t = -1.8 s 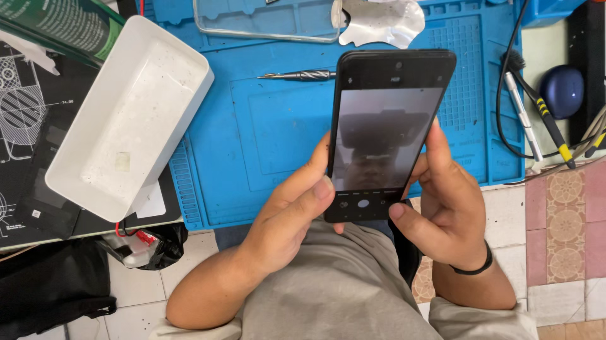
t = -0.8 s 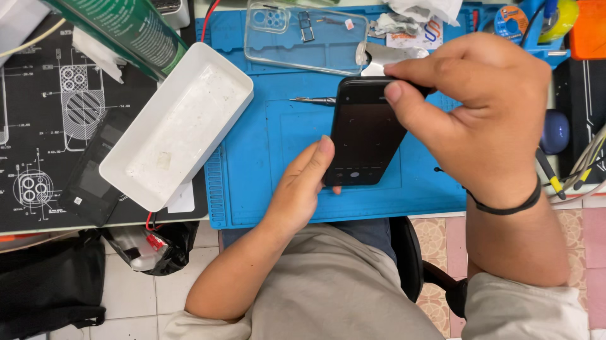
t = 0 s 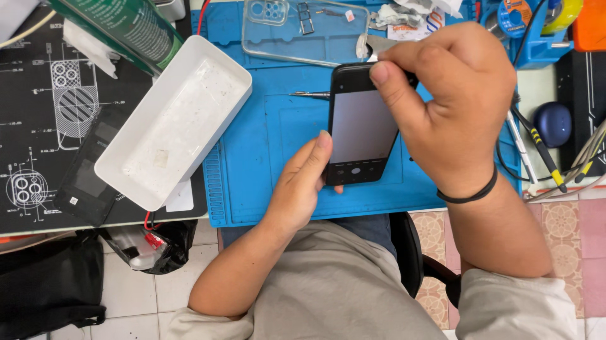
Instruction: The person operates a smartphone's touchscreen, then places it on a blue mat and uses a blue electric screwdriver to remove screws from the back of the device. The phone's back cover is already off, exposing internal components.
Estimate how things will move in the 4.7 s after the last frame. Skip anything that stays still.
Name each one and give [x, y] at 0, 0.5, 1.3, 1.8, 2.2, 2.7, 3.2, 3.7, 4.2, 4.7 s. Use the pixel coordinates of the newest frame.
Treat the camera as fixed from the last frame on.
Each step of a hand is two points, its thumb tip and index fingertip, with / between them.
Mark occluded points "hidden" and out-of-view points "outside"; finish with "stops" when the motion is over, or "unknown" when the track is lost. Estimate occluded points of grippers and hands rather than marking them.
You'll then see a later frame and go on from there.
black smartphone: [365, 126] [366, 125] [369, 123] [353, 106] [378, 26] hidden hidden hidden hidden hidden
left hand: [321, 136]/[353, 151] [321, 137]/[351, 156] [317, 134]/[352, 149] [306, 126]/[340, 145] [295, 64]/[331, 102] unknown
right hand: [387, 77]/[394, 69] [381, 78]/[393, 69] [459, 53]/[451, 3] [465, 112]/[457, 108] [459, 114]/[457, 109] [461, 107]/[459, 98] [454, 100]/[454, 89] [462, 96]/[463, 84] [467, 98]/[467, 85] [466, 104]/[465, 93]

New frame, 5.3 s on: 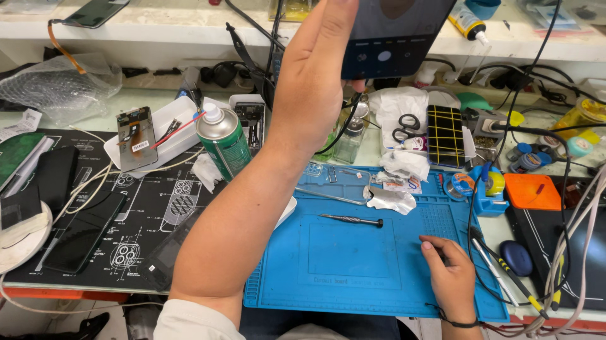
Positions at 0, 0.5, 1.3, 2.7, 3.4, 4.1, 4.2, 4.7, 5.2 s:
black smartphone: [394, 34] [361, 159] [359, 184] [359, 197] [359, 198] [360, 201] [360, 201] stops
left hand: [339, 2]/[379, 16] [324, 144]/[349, 159] [326, 176]/[348, 186] [330, 190]/[351, 199] [331, 191]/[352, 201] stops
right hand: [424, 244]/[423, 237] [406, 231]/[410, 210] [365, 218]/[372, 205] [367, 221]/[374, 220] [367, 224]/[375, 224] [364, 228]/[373, 216] [363, 229]/[373, 218] [360, 231]/[377, 228] [362, 230]/[376, 229]

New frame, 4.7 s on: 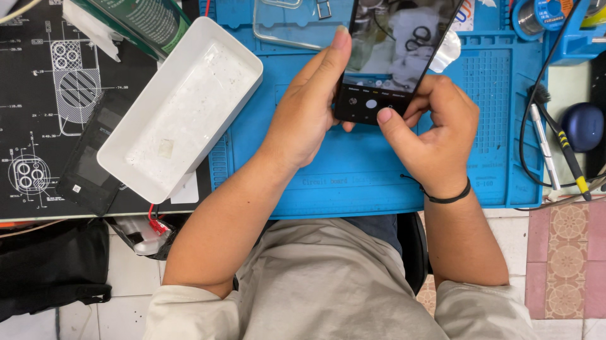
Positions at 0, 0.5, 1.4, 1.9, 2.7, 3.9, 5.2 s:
left hand: [336, 36]/[374, 60] [342, 41]/[377, 62] [342, 44]/[382, 61] [345, 43]/[381, 66] [347, 47]/[383, 69] [348, 53]/[384, 74] [351, 60]/[384, 76]
right hand: [379, 110]/[408, 104] [382, 108]/[408, 105] [381, 108]/[409, 103] [376, 109]/[409, 103] [384, 104]/[410, 101] [400, 100]/[412, 103] [388, 96]/[417, 108]

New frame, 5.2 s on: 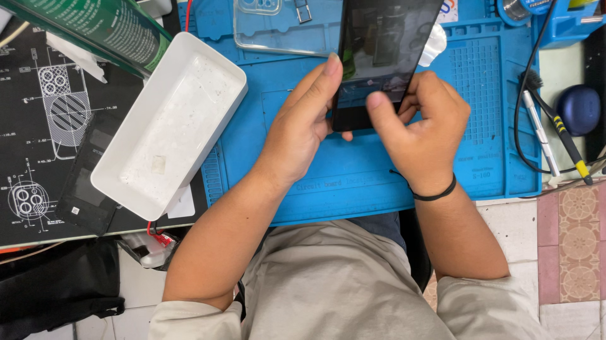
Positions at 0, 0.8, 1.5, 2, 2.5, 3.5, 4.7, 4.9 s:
black smartphone: [382, 59] [366, 62] [371, 62] [373, 62] [369, 63] [373, 63] [356, 63] [357, 63]
left hand: [326, 62]/[364, 75] [306, 53]/[352, 61] [314, 58]/[358, 66] [316, 58]/[359, 66] [310, 56]/[355, 72] [314, 59]/[358, 63] [291, 50]/[347, 53] [291, 53]/[346, 54]
right hand: [372, 94]/[403, 104] [367, 105]/[386, 93] [379, 99]/[393, 99] [376, 101]/[395, 105] [387, 94]/[392, 98] [380, 96]/[397, 106] [366, 122]/[382, 94] [367, 122]/[382, 94]

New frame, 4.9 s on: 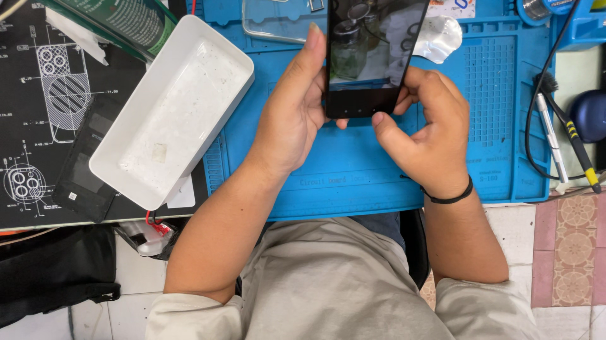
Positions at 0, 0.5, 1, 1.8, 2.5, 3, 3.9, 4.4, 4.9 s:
black smartphone: [371, 53] [377, 55] [381, 56] [386, 55] [391, 57] [394, 57] [382, 42] [389, 41] [380, 81]
left hand: [305, 38]/[361, 43] [316, 39]/[370, 60] [318, 43]/[377, 61] [322, 46]/[378, 65] [338, 55]/[383, 67] [339, 57]/[383, 64] [318, 45]/[368, 56] [326, 46]/[373, 65] [341, 87]/[295, 17]
right hand: [377, 116]/[395, 87] [364, 119]/[396, 85] [357, 116]/[398, 82] [383, 97]/[407, 87] [400, 89]/[412, 93] [398, 85]/[412, 93] [410, 101]/[433, 54] [391, 99]/[401, 67] [423, 119]/[417, 103]

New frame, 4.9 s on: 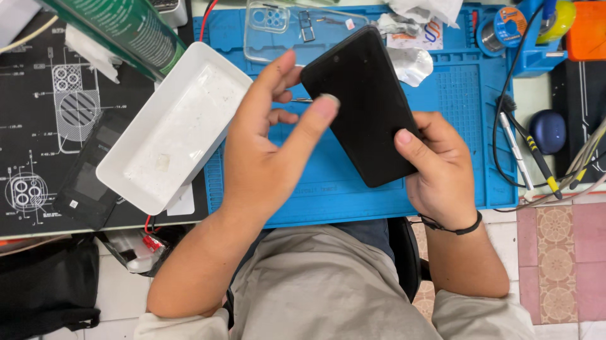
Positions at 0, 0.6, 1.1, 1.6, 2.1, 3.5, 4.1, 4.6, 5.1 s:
black smartphone: [365, 106] [359, 135] [377, 121] [350, 153] [355, 158] [366, 156] stops
blue electric screwdriver: hidden hidden hidden hidden hidden hidden outside [232, 30] [393, 71]
left hand: [331, 107]/[292, 52] [336, 99]/[317, 88] [223, 115]/[214, 109] [300, 199]/[268, 131] [308, 195]/[280, 123] [308, 190]/[296, 141] [299, 205]/[290, 157] [308, 193]/[301, 149] [320, 193]/[292, 118]
right hand: [402, 137]/[397, 123] [388, 160]/[387, 146] [414, 150]/[409, 135] [367, 169]/[360, 160] [388, 181]/[388, 162] [275, 74]/[269, 47] outside unknown

